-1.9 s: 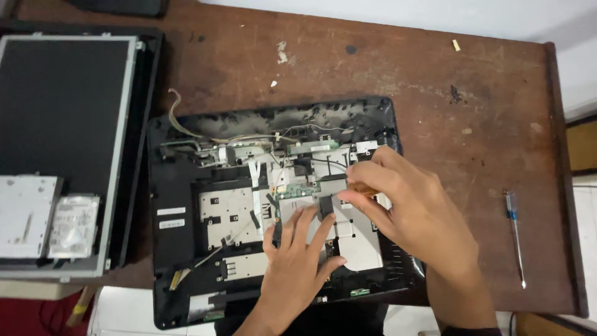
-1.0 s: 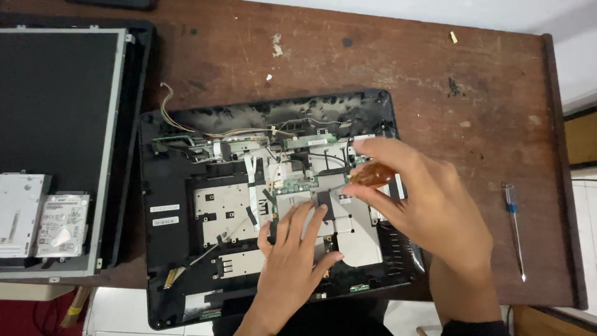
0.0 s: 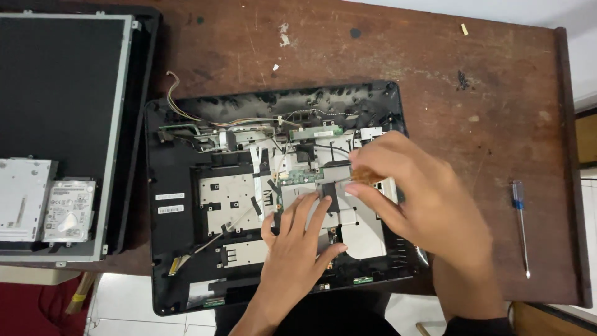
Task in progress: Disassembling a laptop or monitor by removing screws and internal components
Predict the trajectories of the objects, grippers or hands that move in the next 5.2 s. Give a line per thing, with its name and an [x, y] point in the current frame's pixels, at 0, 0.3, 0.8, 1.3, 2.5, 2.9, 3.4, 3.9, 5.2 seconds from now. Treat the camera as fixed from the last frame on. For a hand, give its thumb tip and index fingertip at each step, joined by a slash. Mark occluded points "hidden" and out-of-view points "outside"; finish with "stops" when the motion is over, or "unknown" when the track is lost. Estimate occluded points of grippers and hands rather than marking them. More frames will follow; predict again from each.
orange-handled screwdriver: [362, 175] [378, 164] [387, 170] [385, 171] [383, 162] [378, 166] [379, 169] [426, 192] [381, 201]
right hand: [349, 188]/[354, 164] [384, 176]/[380, 142] [361, 185]/[396, 153] [386, 183]/[382, 148] [369, 176]/[394, 136] [385, 177]/[372, 142] [388, 175]/[376, 160] [435, 203]/[432, 162] [399, 209]/[377, 175]

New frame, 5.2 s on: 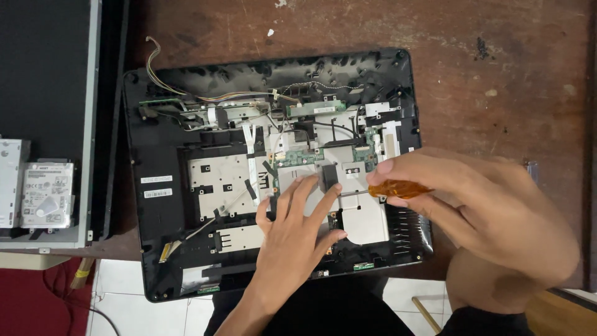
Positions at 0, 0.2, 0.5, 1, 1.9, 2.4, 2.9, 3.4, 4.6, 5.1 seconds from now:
orange-handled screwdriver: [387, 189] [388, 190] [385, 189] [377, 206] [377, 206] [389, 210] [379, 216] [383, 228] [342, 205] [368, 205]
left hand: [342, 232]/[337, 190] [341, 231]/[338, 191] [341, 230]/[337, 194] [343, 231]/[335, 190] [345, 231]/[324, 183] stops
right hand: [407, 198]/[384, 161] [406, 199]/[384, 161] [403, 198]/[381, 161] [395, 215]/[372, 187] [389, 220]/[360, 190] [371, 227]/[390, 192] [384, 232]/[364, 190] [363, 239]/[377, 209] [380, 233]/[350, 193] [360, 221]/[367, 196]

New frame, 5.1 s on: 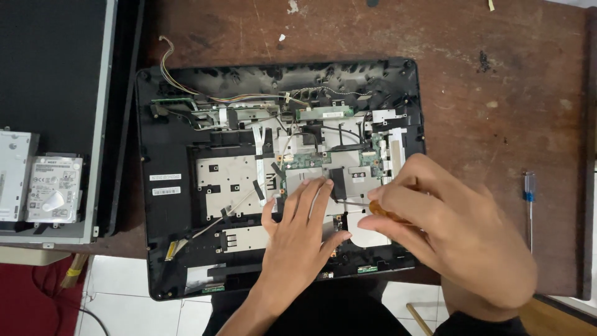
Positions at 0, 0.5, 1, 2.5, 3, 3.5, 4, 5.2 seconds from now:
orange-handled screwdriver: [378, 208] [398, 211] [395, 228] [392, 221] [395, 222] [396, 211] [400, 211] [390, 203]
right hand: [370, 224]/[377, 200] [390, 231]/[387, 186] [399, 243]/[374, 220] [380, 240]/[379, 210] [380, 239]/[384, 196] [402, 224]/[380, 188] [388, 227]/[390, 191] [389, 219]/[372, 181]

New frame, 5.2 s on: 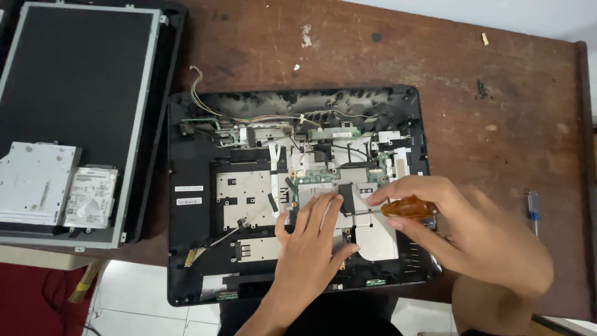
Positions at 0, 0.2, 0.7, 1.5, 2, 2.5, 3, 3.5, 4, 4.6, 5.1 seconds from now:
orange-handled screwdriver: [397, 209] [406, 234] [405, 227] [435, 216] [460, 168] [517, 234] [466, 212] [462, 208] stops
left hand: [358, 245]/[340, 200] [357, 244]/[339, 199] [355, 242]/[339, 199] [356, 245]/[341, 202] [354, 244]/[339, 201] [358, 248]/[342, 202] [356, 246]/[343, 202] [357, 245]/[351, 204] [355, 241]/[342, 206] [318, 231]/[319, 228] [336, 246]/[311, 207]
right hand: [397, 224]/[381, 190] [402, 243]/[378, 218] [397, 241]/[384, 218] [433, 228]/[432, 191] [470, 171]/[519, 134] [528, 263]/[556, 271] [466, 237]/[482, 235] [460, 233]/[480, 228] [459, 233]/[477, 230] [478, 246]/[484, 239] [467, 238]/[478, 233]

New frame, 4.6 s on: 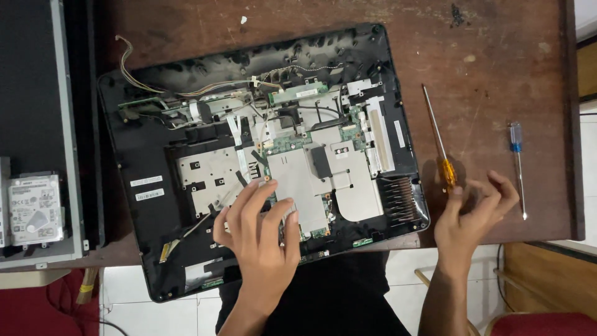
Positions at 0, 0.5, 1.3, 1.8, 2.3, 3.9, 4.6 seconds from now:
left hand: [290, 210]/[292, 205] [317, 218]/[283, 183] [317, 216]/[278, 188] [318, 218]/[280, 187] [319, 219]/[282, 183] [124, 275]/[123, 283] [145, 274]/[133, 280]
right hand: [464, 193]/[469, 185] [452, 186]/[463, 180] [436, 186]/[456, 174] [434, 189]/[457, 173] [434, 189]/[459, 171] [201, 151]/[190, 107] [64, 240]/[42, 189]

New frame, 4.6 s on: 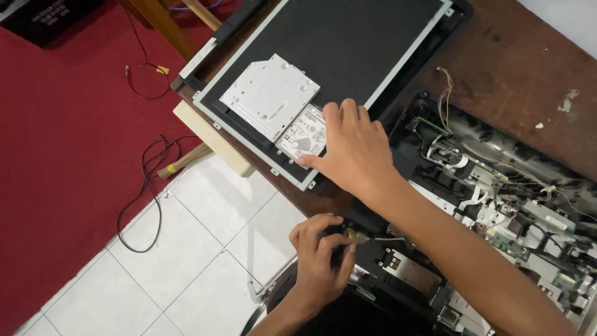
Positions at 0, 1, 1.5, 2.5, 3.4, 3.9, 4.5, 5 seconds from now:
hard drive with white label: [306, 135] [392, 154] [435, 194] [417, 270] [418, 277] stops
left hand: [350, 241]/[345, 240] [352, 242]/[350, 245] [349, 240]/[350, 249] [401, 264]/[399, 243] [403, 266]/[404, 246] [405, 265]/[407, 246] [406, 266]/[404, 246] [412, 268]/[407, 247]
right hand: [300, 163]/[334, 126] [403, 155]/[406, 142] [450, 200]/[462, 175] [400, 320]/[411, 297] [415, 321]/[408, 304] [414, 325]/[405, 302] [414, 318]/[409, 302] [418, 311]/[408, 298]

